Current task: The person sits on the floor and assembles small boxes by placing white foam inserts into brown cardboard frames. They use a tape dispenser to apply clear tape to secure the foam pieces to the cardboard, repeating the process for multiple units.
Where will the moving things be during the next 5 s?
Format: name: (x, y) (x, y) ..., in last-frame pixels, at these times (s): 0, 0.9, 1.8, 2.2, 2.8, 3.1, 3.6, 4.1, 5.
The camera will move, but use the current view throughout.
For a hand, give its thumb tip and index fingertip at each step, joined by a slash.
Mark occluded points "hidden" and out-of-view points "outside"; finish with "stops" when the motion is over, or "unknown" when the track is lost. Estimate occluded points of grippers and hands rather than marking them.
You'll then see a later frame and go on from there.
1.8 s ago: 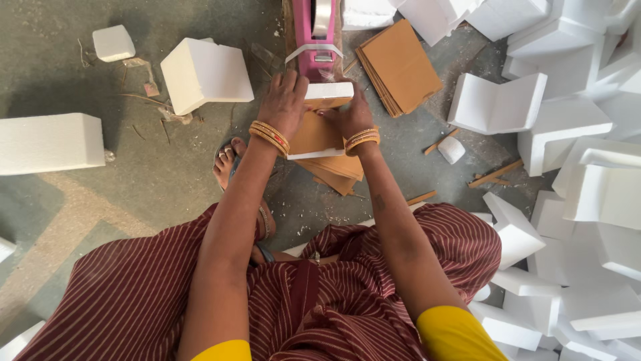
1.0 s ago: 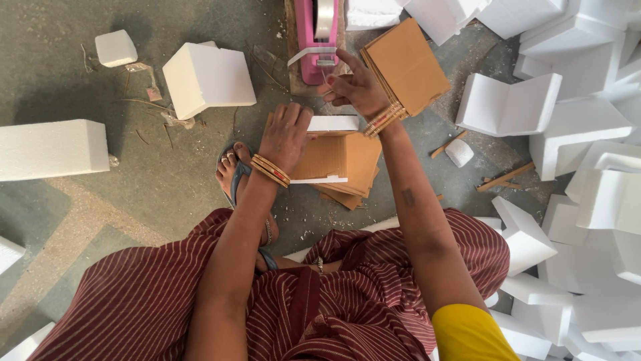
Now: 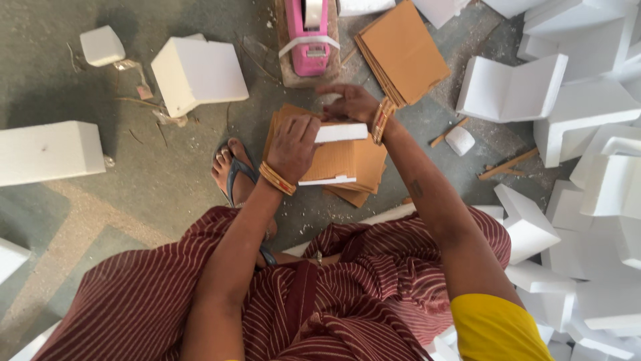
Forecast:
L-shaped white foam piece with brown cardboard lining: (330, 152) (325, 131) (308, 146) (318, 161) (315, 154) (317, 153) (303, 128) (317, 137) (322, 133)
long brown cardboard sheet: hidden hidden hidden hidden (361, 160) (361, 161) (340, 129) (326, 151) (326, 151)
left hand: (321, 144)/(318, 121) (306, 116)/(289, 97) (313, 174)/(299, 165) (346, 198)/(334, 192) (309, 141)/(304, 122) (311, 141)/(305, 121) (294, 118)/(284, 96) (310, 129)/(308, 107) (318, 127)/(304, 89)
right hand: (327, 112)/(319, 93) (366, 94)/(363, 81) (349, 165)/(357, 128) (352, 157)/(348, 127) (359, 183)/(390, 134) (361, 178)/(404, 142) (355, 139)/(379, 120) (339, 145)/(363, 105) (335, 129)/(348, 104)

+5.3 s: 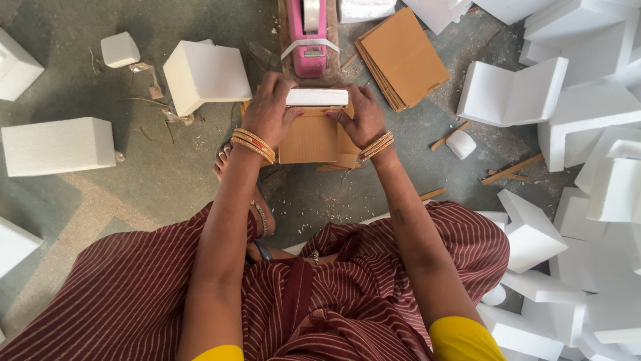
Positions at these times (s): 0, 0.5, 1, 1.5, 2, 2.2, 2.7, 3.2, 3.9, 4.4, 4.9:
L-shaped white foam piece with brown cardboard lining: (311, 120) (311, 122) (313, 122) (314, 121) (316, 123) (318, 122) (319, 135) (320, 136) (319, 138) (323, 139) (323, 143)
left hand: (303, 111)/(293, 84) (300, 113)/(290, 89) (300, 110)/(293, 86) (297, 115)/(292, 91) (303, 116)/(294, 87) (312, 116)/(299, 88) (315, 127)/(303, 104) (316, 124)/(304, 108) (308, 130)/(307, 115) stops
right hand: (327, 114)/(336, 90) (336, 45)/(335, 45) (321, 133)/(320, 126) (316, 114)/(330, 119) (318, 118)/(334, 90) (318, 119)/(335, 94) (342, 120)/(338, 90) (314, 72)/(327, 39) (319, 100)/(328, 76) (319, 114)/(336, 90) (320, 117)/(327, 94)

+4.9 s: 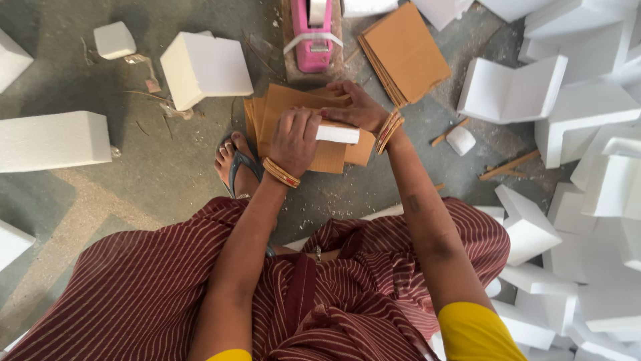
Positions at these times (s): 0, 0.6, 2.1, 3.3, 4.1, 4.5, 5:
L-shaped white foam piece with brown cardboard lining: (330, 141) (322, 122) (320, 119) (331, 107) (330, 110) (329, 107) (336, 129)
left hand: (313, 131)/(316, 118) (308, 118)/(282, 101) (313, 123)/(306, 96) (316, 112)/(319, 85) (317, 119)/(318, 92) (315, 118)/(316, 94) (321, 134)/(326, 110)
right hand: (325, 114)/(332, 89) (357, 97)/(366, 76) (334, 29)/(334, 37) (348, 126)/(360, 122) (327, 65)/(339, 27) (323, 76)/(337, 39) (334, 102)/(340, 57)

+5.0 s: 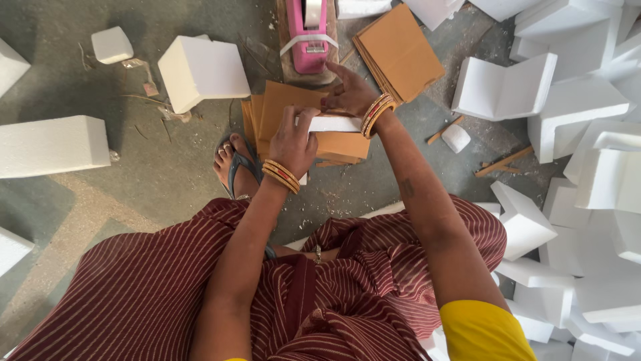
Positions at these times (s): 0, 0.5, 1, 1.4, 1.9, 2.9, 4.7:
L-shaped white foam piece with brown cardboard lining: (324, 127) (319, 114) (324, 103) (320, 102) (324, 118) (338, 128) hidden
left hand: (310, 134)/(314, 110) (305, 122)/(303, 97) (308, 107)/(305, 83) (306, 108)/(303, 85) (299, 116)/(289, 98) (315, 118)/(293, 74) (293, 121)/(280, 104)
right hand: (323, 103)/(327, 60) (346, 91)/(352, 66) (321, 112)/(351, 66) (320, 122)/(337, 84) (343, 142)/(342, 126) (374, 134)/(395, 104) outside

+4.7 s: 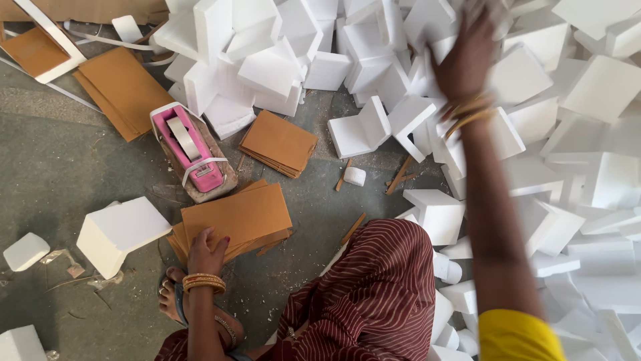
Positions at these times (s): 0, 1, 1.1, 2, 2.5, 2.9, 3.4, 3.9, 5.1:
L-shaped white foam piece: hidden (497, 149) (499, 147) (261, 216) (254, 223) (244, 218) (241, 227) (238, 234) (234, 239)
folded brown cardboard sheet: (279, 141) (279, 141) (279, 141) (279, 141) (279, 141) (279, 141) (279, 141) (279, 141) (246, 232)
long brown cardboard sheet: (236, 217) (236, 217) (236, 217) (224, 235) (236, 234) stops
left hand: (225, 240)/(210, 232) (221, 266)/(194, 252) (224, 263)/(196, 249) (201, 240)/(188, 242) (245, 236)/(219, 231) (231, 250)/(206, 246) (215, 246)/(194, 239) (216, 233)/(208, 216) (239, 220)/(227, 201)
right hand: (428, 37)/outside (506, 154)/(524, 149) (513, 156)/(528, 152) (284, 224)/(289, 198) (278, 230)/(287, 199) (273, 230)/(281, 212) (262, 250)/(263, 236) (279, 224)/(286, 218) (250, 271)/(263, 221)

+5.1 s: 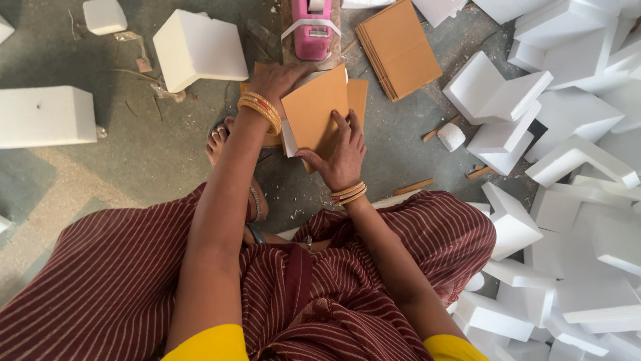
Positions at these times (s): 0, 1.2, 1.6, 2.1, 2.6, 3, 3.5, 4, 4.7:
L-shaped white foam piece: (298, 112) (315, 114) (318, 111) (321, 111) (315, 113) (314, 112) (316, 108) (317, 105) (314, 101)
folded brown cardboard sheet: (319, 112) (314, 129) (314, 126) (317, 125) (314, 126) (312, 125) (312, 120) (313, 117) (313, 113)
left hand: (315, 95)/(315, 66) (329, 109)/(314, 85) (299, 103)/(306, 77) (303, 109)/(309, 75) (302, 110)/(282, 74) (301, 110)/(283, 89) (295, 95)/(285, 69) (303, 94)/(294, 66) (298, 91)/(296, 66)
right hand: (298, 154)/(341, 112) (302, 163)/(308, 118) (310, 143)/(317, 113) (319, 104)/(334, 71) (318, 108)/(326, 88) (318, 108)/(329, 89) (316, 104)/(330, 85) (323, 104)/(330, 84) (331, 77)/(330, 78)

